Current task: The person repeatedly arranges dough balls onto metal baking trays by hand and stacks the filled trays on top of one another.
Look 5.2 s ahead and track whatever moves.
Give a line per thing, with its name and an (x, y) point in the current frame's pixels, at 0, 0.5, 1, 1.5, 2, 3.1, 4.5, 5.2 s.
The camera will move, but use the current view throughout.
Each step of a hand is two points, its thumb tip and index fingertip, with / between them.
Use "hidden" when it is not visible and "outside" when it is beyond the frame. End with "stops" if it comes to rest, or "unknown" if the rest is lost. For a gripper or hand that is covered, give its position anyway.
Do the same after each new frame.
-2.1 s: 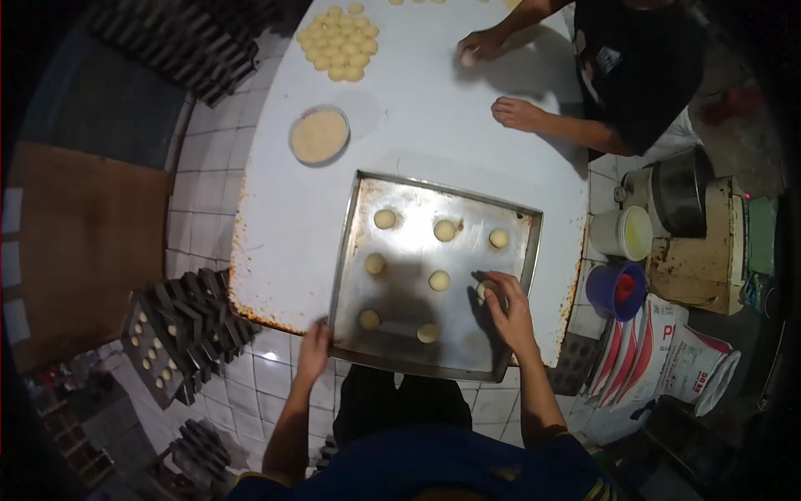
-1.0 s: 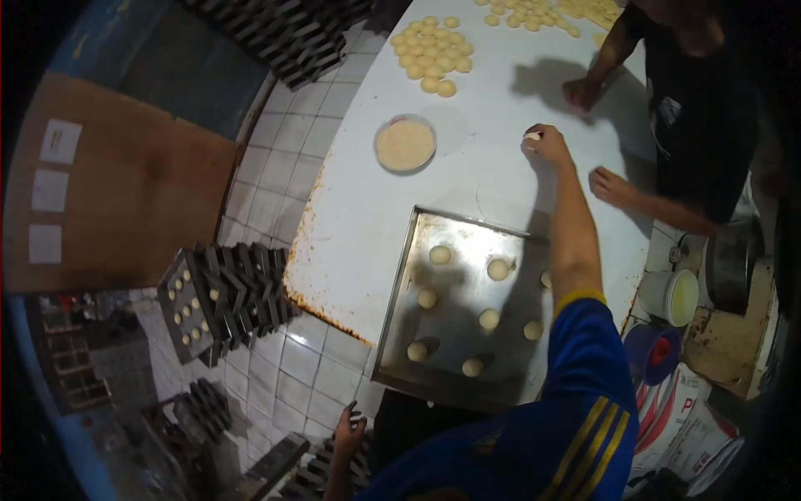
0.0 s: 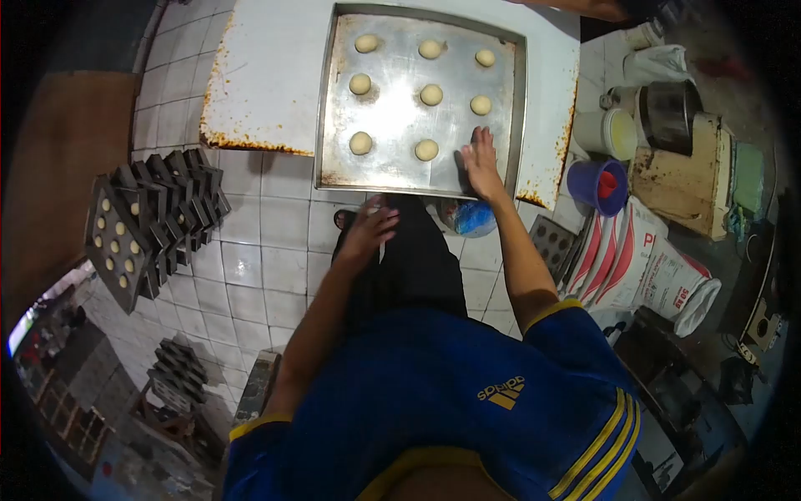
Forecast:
square metal baking tray: (423, 100) (414, 145) (187, 241) (104, 263) (113, 251) (107, 246) stops
square metal baking tray: hidden (317, 433) (317, 433) (317, 433) (317, 433) (317, 433) (296, 422) (352, 205)
round dough ball: (481, 105) (475, 151) (199, 192) (90, 237) (100, 223) stops
round dough ball: (469, 180) (452, 251) (207, 299) (93, 253) (107, 235) (116, 223) stops
left hand: (378, 211)/(379, 201) (390, 235)/(384, 219) (241, 318)/(239, 300) (121, 279)/(123, 271) (140, 263)/(147, 273) (158, 308)/(163, 297) (333, 431)/(332, 426) (231, 257)/(234, 240)
right hand: (468, 147)/(484, 126) (576, 160)/(567, 143) (471, 145)/(462, 131) (270, 191)/(287, 179) (238, 211)/(259, 202) (285, 201)/(301, 197) (332, 345)/(334, 335) (499, 199)/(469, 186)

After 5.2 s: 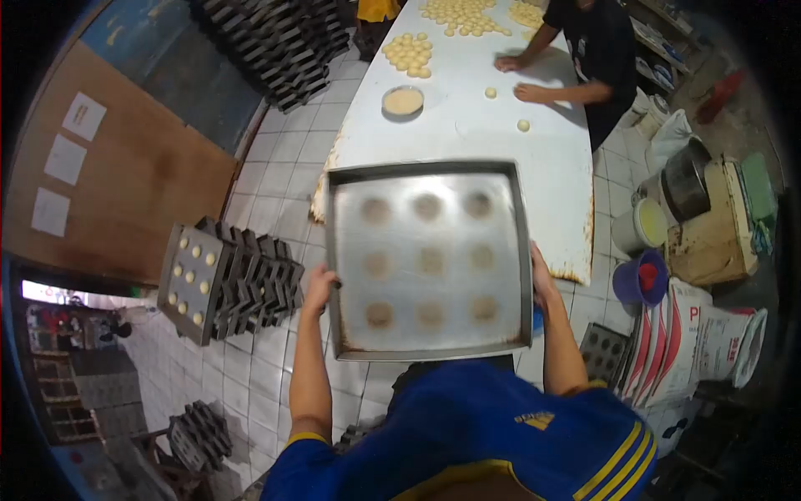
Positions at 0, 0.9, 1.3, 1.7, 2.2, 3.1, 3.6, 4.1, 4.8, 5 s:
square metal baking tray: (429, 261) (492, 225) (492, 229) (468, 211) (462, 208) stops
round dough ball: hidden (485, 83) (485, 83) (485, 83) (488, 87) (450, 132) (426, 162) stops
round dough ball: (523, 125) (523, 125) (523, 125) (523, 125) (522, 122) (458, 169) stops
left hand: (335, 276)/(339, 268) (444, 120)/(462, 115) (334, 175)/(337, 165) (349, 153)/(350, 143) (493, 101)/(497, 93) (432, 157)/(439, 140) (476, 93)/(480, 81) unknown
right hand: (529, 242)/(510, 244) (558, 229)/(567, 238) (564, 228)/(572, 240) (534, 196)/(541, 202) (512, 117)/(521, 108) (459, 163)/(457, 148) (492, 97)/(497, 90) unknown

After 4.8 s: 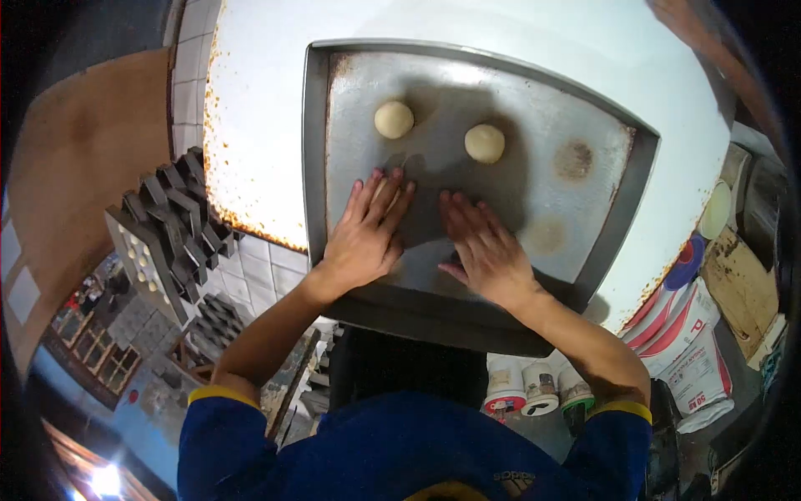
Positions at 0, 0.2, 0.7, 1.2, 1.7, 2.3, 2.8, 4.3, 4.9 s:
square metal baking tray: (466, 203) (466, 203) (466, 203) (466, 203) (466, 203) (466, 203) (468, 199) (526, 166) (520, 176)
round dough ball: hidden hidden hidden hidden hidden (684, 5) outside (590, 230) (590, 230)
left hand: (397, 234)/(410, 182) (398, 240)/(413, 184) outside outside (583, 181)/(623, 155) (509, 215)/(530, 158) (319, 276)/(311, 252) (346, 274)/(340, 236) (274, 247)/(291, 264)
right hand: (446, 262)/(446, 209) (457, 253)/(453, 196) outside (673, 186)/(664, 168) (661, 221)/(655, 208) (660, 89)/(657, 70) outside (509, 373)/(543, 359) (597, 384)/(607, 359)

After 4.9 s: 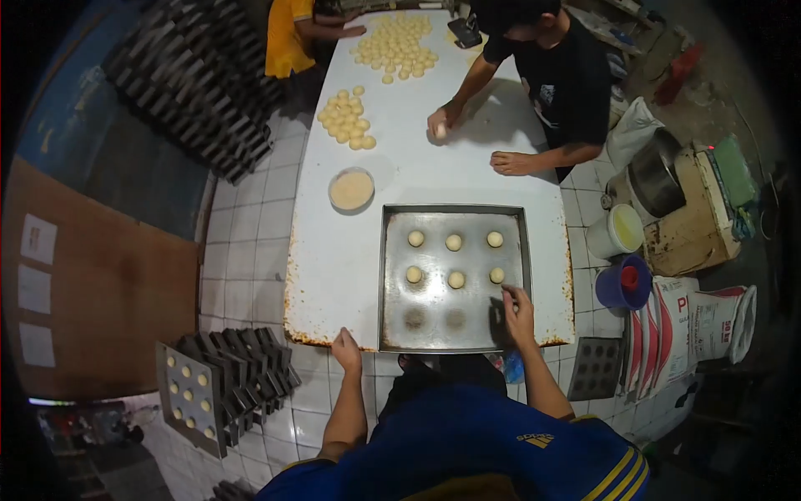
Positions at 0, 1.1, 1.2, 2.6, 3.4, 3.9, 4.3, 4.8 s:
square metal baking tray: (456, 278) (458, 285) (458, 285) (458, 285) (458, 285) (456, 280) (442, 366) (372, 460)
round dough ball: (416, 238) (416, 238) (416, 238) (416, 238) (416, 238) (417, 242) (386, 348) (310, 474)
round dough ball: (454, 242) (454, 242) (454, 242) (454, 242) (454, 242) (455, 246) (425, 339) (333, 452)
round dough ball: (457, 279) (457, 279) (457, 279) (457, 279) (457, 279) (457, 285) (443, 378) (369, 475)
round dough ball: (414, 274) (414, 274) (414, 274) (414, 274) (414, 274) (415, 282) (397, 392) (342, 499)
round dough ball: (494, 239) (494, 239) (494, 239) (494, 239) (494, 239) (495, 242) (468, 319) (356, 422)
round dough ball: (497, 276) (497, 276) (497, 276) (497, 276) (497, 276) (498, 278) (485, 352) (391, 441)
round dough ball: (439, 130) (426, 152) (411, 183) (417, 324) (417, 324) (417, 321) (418, 420) outside
round dough ball: hidden (464, 185) (464, 185) (471, 187) (449, 323) (456, 321) (457, 410) (401, 492)
left hand: (344, 328)/(352, 341) (345, 295)/(329, 281) (346, 296)/(329, 284) (350, 298)/(334, 285) (343, 321)/(335, 313) (388, 350)/(377, 331) (398, 467)/(382, 447) outside
right hand: (507, 293)/(507, 286) (425, 151)/(427, 148) (413, 188)/(412, 183) (465, 195)/(467, 186) (450, 330)/(448, 303) (524, 341)/(530, 326) (539, 404)/(533, 378) (472, 470)/(456, 443)

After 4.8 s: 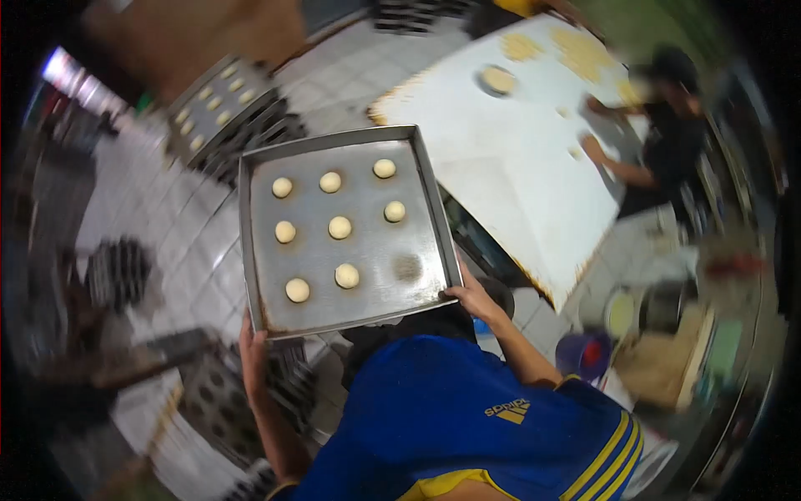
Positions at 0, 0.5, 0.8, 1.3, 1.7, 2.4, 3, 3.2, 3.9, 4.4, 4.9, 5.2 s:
square metal baking tray: (343, 230) (491, 183) (495, 179) (497, 177) (497, 177) (483, 184) (269, 304) (231, 373) (236, 432) (236, 425) stops
round dough ball: (282, 187) (481, 130) (488, 127) (488, 127) (488, 127) (485, 132) (183, 273) (164, 379) (224, 460) stops
round dough ball: (329, 182) (508, 152) (513, 150) (513, 150) (513, 150) (507, 158) (234, 261) (183, 353) (213, 439) stops
round dough ball: (339, 227) (500, 175) (504, 169) (504, 169) (504, 169) (490, 178) (261, 304) (222, 373) (232, 431) (232, 423) stops
round dough ball: (285, 230) (469, 151) (476, 142) (476, 142) (476, 142) (464, 148) (204, 321) (196, 407) (243, 461) stops
round dough ball: (384, 168) (542, 170) (544, 170) (544, 170) (544, 170) (535, 181) (289, 245) (201, 322) (197, 418) (201, 410) stops
round dough ball: (394, 210) (533, 194) (533, 191) (533, 191) (533, 191) (520, 202) (316, 294) (242, 347) (214, 414) (220, 409) stops
round dough ball: (298, 289) (453, 184) (458, 171) (458, 171) (458, 171) (438, 175) (238, 367) (241, 430) (268, 454) stops
round dough ball: (347, 276) (487, 201) (488, 191) (488, 191) (488, 191) (469, 198) (280, 357) (257, 408) (251, 436) (258, 434) stops
round dough ball: (574, 153) (574, 153) (574, 153) (570, 144) (520, 212) (496, 233) (343, 348) (293, 377) (239, 407) (246, 404) stops
left hand: (263, 327)/(254, 300) (422, 181)/(423, 162) (429, 162)/(433, 144) (415, 170)/(406, 155) (414, 200)/(408, 189) (458, 219)/(457, 215) (309, 398)/(303, 381) (293, 427)/(291, 418) (263, 438)/(264, 427) (400, 490)/(399, 482) outside (405, 497)/outside
right hand: (446, 295)/(452, 256) (538, 253)/(551, 234) (572, 198)/(573, 200) (568, 139)/(573, 138) (522, 207)/(522, 195) (578, 196)/(584, 188) (482, 219)/(466, 202) (437, 223)/(423, 214) (405, 256)/(409, 254) (360, 346)/(365, 334) (376, 443)/(376, 431) (380, 485)/(383, 474)

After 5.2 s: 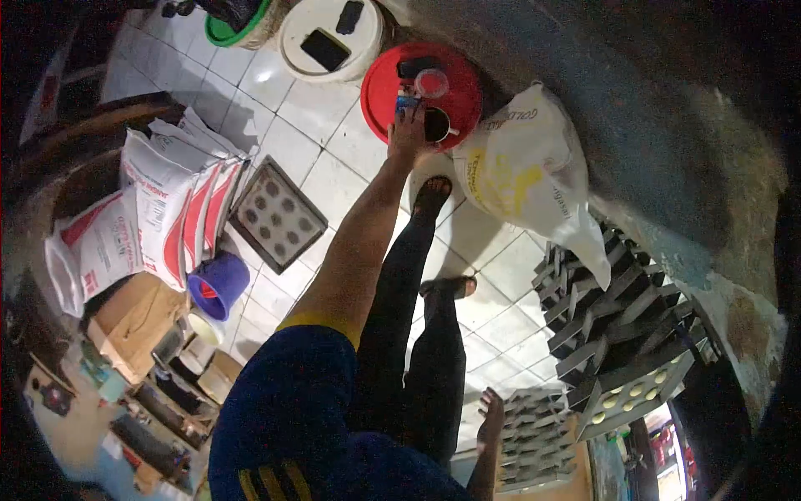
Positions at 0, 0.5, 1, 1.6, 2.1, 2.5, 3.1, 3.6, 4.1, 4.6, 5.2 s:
coffee mug: (434, 125) (431, 196) hidden outside outside outside hidden (418, 143) (442, 120) stops
left hand: (439, 145)/(420, 103) (443, 235)/(434, 174) unknown
right hand: (496, 398)/(488, 389) (507, 420)/(500, 408) (517, 436)/(509, 425) (530, 434)/(524, 422) (528, 416)/(530, 405) (528, 421)/(530, 406) (543, 416)/(537, 404) (536, 415)/(527, 404) (502, 430)/(493, 424) (467, 445)/(465, 438) (397, 463)/(397, 458)

